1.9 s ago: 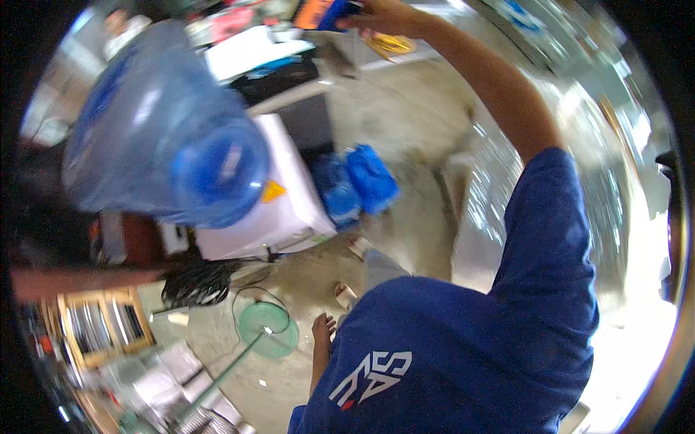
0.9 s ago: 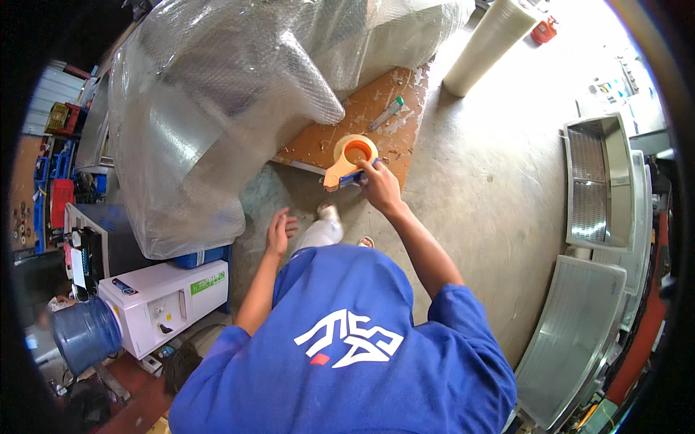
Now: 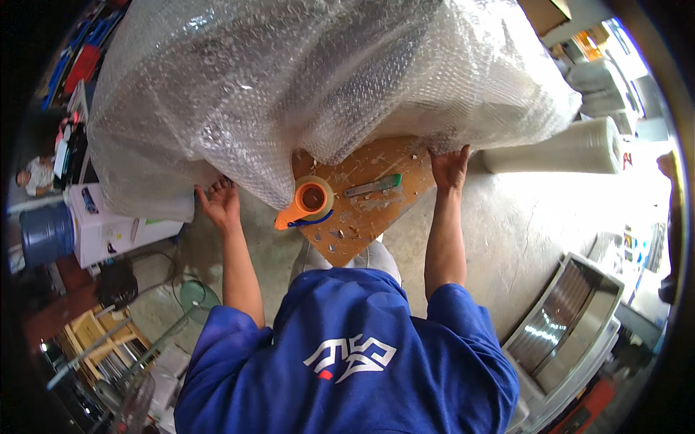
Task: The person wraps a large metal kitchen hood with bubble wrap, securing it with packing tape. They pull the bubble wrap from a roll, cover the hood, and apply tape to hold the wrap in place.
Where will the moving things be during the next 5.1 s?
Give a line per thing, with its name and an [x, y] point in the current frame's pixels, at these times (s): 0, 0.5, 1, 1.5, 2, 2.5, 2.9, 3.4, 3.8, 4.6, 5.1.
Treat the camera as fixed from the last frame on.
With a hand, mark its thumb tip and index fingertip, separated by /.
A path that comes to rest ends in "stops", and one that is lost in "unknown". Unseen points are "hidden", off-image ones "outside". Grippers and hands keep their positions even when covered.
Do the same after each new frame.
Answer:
orange and blue tape dispenser: [307, 203] [307, 203] [307, 203] [307, 203] [307, 203] [307, 203] [307, 203] [307, 203] [307, 203] [301, 205] [332, 170]
large sheet of bubble wrap: [309, 87] [308, 85] [293, 38] [319, 22] [287, 38] [270, 52] [286, 37] [289, 47] [287, 51] [288, 68] [285, 64]
left hand: [197, 188]/[207, 176] [160, 206]/[162, 192] [123, 198]/[122, 185] [127, 179]/[128, 169] [128, 192]/[127, 184] [110, 214]/[108, 212] [153, 181]/[153, 179] [152, 180]/[153, 183] [159, 193]/[157, 204] [282, 147]/[285, 124] [284, 137]/[302, 111]
right hand: [469, 146]/[453, 125] [501, 121]/[487, 103] [520, 111]/[518, 106] [544, 116]/[549, 116] [545, 107]/[540, 110] [584, 103]/[587, 101] [557, 108]/[549, 113] [554, 120]/[545, 117] [550, 121]/[540, 119] [319, 220]/[309, 196] [324, 193]/[335, 168]

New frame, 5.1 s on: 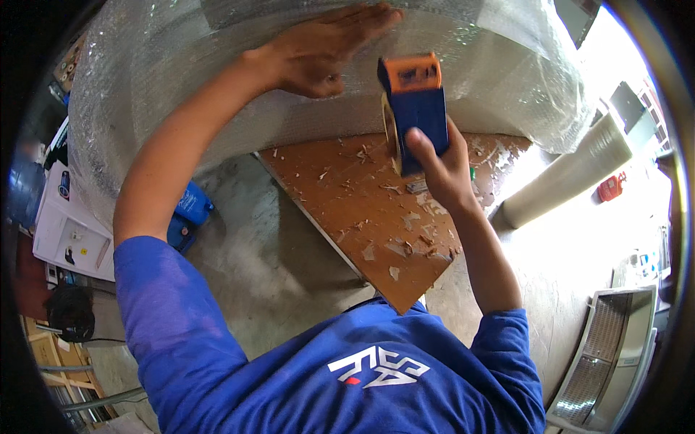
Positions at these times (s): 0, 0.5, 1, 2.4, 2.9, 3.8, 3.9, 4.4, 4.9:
orange and blue tape dispenser: [413, 112] [397, 69] [382, 97] [371, 152] [387, 185] [414, 172] [400, 185] [406, 237] [414, 232]
large sheet of bubble wrap: [320, 76] [334, 51] [346, 64] [388, 13] [379, 10] [372, 6] [378, 11] [375, 40] [332, 58]
left hand: [345, 69]/[392, 12] [356, 42]/outside [405, 34]/outside [332, 116]/[375, 107] [346, 114]/[388, 109] [346, 123]/[388, 112] [347, 129]/[389, 121] [328, 151]/[364, 137] [307, 227]/[295, 210]
right hand: [407, 134]/[409, 125] [400, 53]/[392, 75] [381, 75]/[377, 105] [371, 132]/[365, 158] [383, 165]/[387, 206] [374, 171]/[391, 169] [376, 179]/[395, 182] [395, 233]/[411, 258] [396, 254]/[423, 234]

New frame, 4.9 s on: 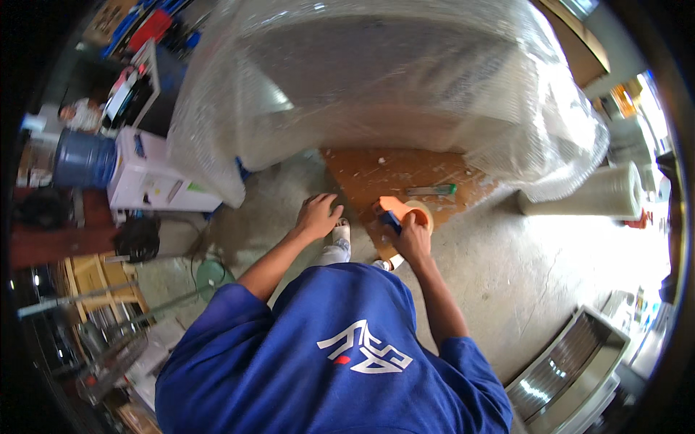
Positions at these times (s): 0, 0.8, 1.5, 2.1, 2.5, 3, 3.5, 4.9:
orange and blue tape dispenser: [402, 218] [406, 204] [399, 209] [399, 209] [399, 209] [399, 209] [399, 209] [358, 225]
large sheet of bubble wrap: [369, 87] [311, 100] [283, 94] [289, 77] [343, 62] [346, 55] [335, 62] [298, 80]
left hand: [341, 207]/[335, 193] [198, 174]/[201, 166] [177, 127]/[180, 117] [217, 99]/[224, 90] [249, 108]/[252, 107] [231, 114]/[234, 113] [227, 123]/[230, 121] [227, 145]/[231, 142]
right hand: [388, 228]/[410, 219] [395, 206]/[419, 204] [220, 170]/[227, 177] [230, 129]/[232, 132] [238, 170]/[239, 171] [268, 156]/[267, 136] [266, 162]/[266, 149] [350, 224]/[362, 237]

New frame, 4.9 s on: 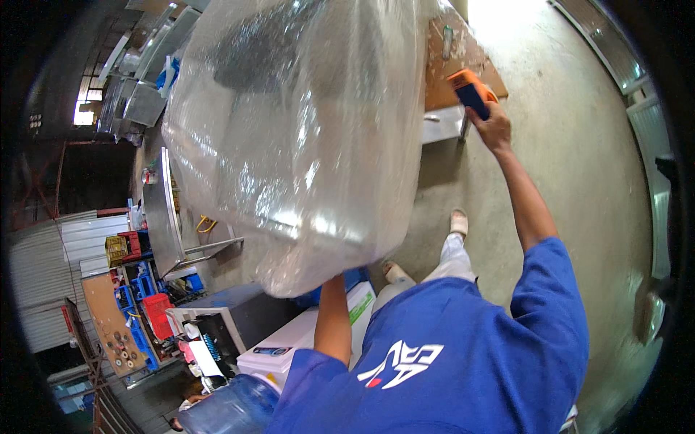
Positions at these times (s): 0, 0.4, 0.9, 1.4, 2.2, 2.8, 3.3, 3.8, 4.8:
orange and blue tape dispenser: [472, 93] [446, 263] [388, 282] [362, 266] [286, 241] [297, 244] [324, 249] [336, 276] [361, 249]
large sheet of bubble wrap: [299, 136] [295, 138] [298, 135] [302, 127] [303, 118] [299, 113] [296, 117] [302, 116] [306, 131]
left hand: [333, 232]/[331, 227] [328, 220]/[329, 214] [301, 220]/[306, 213] [299, 214]/[305, 207] [292, 193]/[300, 186] [295, 181]/[304, 175] [295, 176]/[303, 169] [297, 177]/[306, 169] [292, 184]/[300, 176]
right hand: [468, 109]/[481, 106] [477, 266]/[462, 260] [407, 286]/[397, 275] [397, 263]/[372, 257] [315, 225]/[297, 221] [305, 224]/[292, 230] [309, 226]/[314, 235] [336, 261]/[334, 269] [393, 248]/[370, 236]

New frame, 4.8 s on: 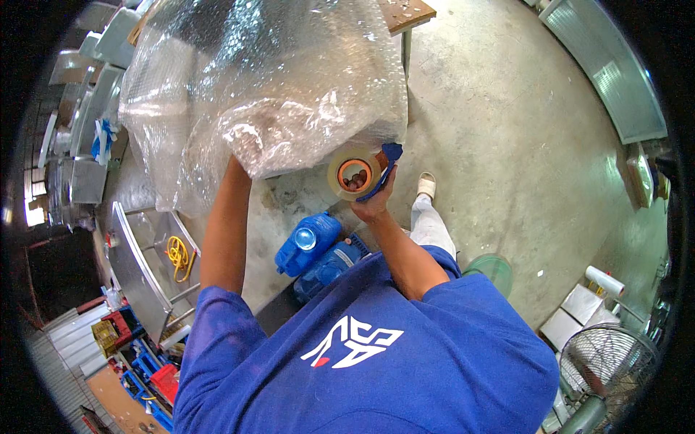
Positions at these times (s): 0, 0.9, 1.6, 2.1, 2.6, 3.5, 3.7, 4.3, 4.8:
orange and blue tape dispenser: [364, 174] [291, 217] [356, 229] [477, 149] [474, 97] [418, 71] [395, 87] [394, 112] [435, 116]
large sheet of bubble wrap: [266, 87] [259, 90] [255, 75] [252, 56] [266, 81] [300, 54] [300, 64] [310, 47] [319, 28]
left hand: [271, 120]/[276, 113] [261, 130]/[267, 123] [261, 125]/[265, 118] [279, 174]/[283, 162] [400, 153]/[411, 157] [378, 37]/[373, 30] [360, 57]/[356, 40] [363, 49]/[355, 29] [413, 60]/[398, 52]
right hand: [394, 166]/[366, 161] [291, 194]/[286, 209] [348, 238]/[353, 237] [476, 136]/[471, 146] [476, 94]/[474, 105] [423, 63]/[419, 76] [397, 77]/[399, 92] [390, 105]/[398, 116] [421, 107]/[428, 119]

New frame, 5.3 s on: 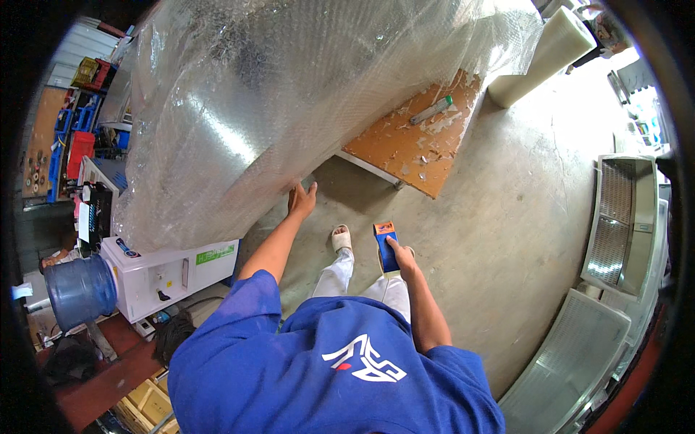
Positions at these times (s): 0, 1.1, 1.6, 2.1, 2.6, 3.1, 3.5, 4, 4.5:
orange and blue tape dispenser: [387, 247] [291, 260] [264, 235] [288, 226] [355, 248] [409, 242] [448, 257] [504, 225] [586, 121]
large sheet of bubble wrap: [282, 103] [281, 120] [281, 120] [288, 103] [303, 84] stops
left hand: [316, 182]/[296, 176] [262, 246]/[262, 239] [232, 219]/[232, 235] [225, 217]/[222, 214] [214, 255]/[208, 250] [278, 220]/[256, 212] [392, 170]/[371, 154] [490, 102]/[478, 93] [550, 23]/[541, 8]
right hand: [389, 237]/[386, 251] [292, 271]/[302, 257] [259, 239]/[276, 237] [278, 220]/[294, 226] [354, 231]/[349, 242] [408, 229]/[405, 243] [453, 247]/[444, 256] [508, 216]/[498, 225] [587, 120]/[582, 126]

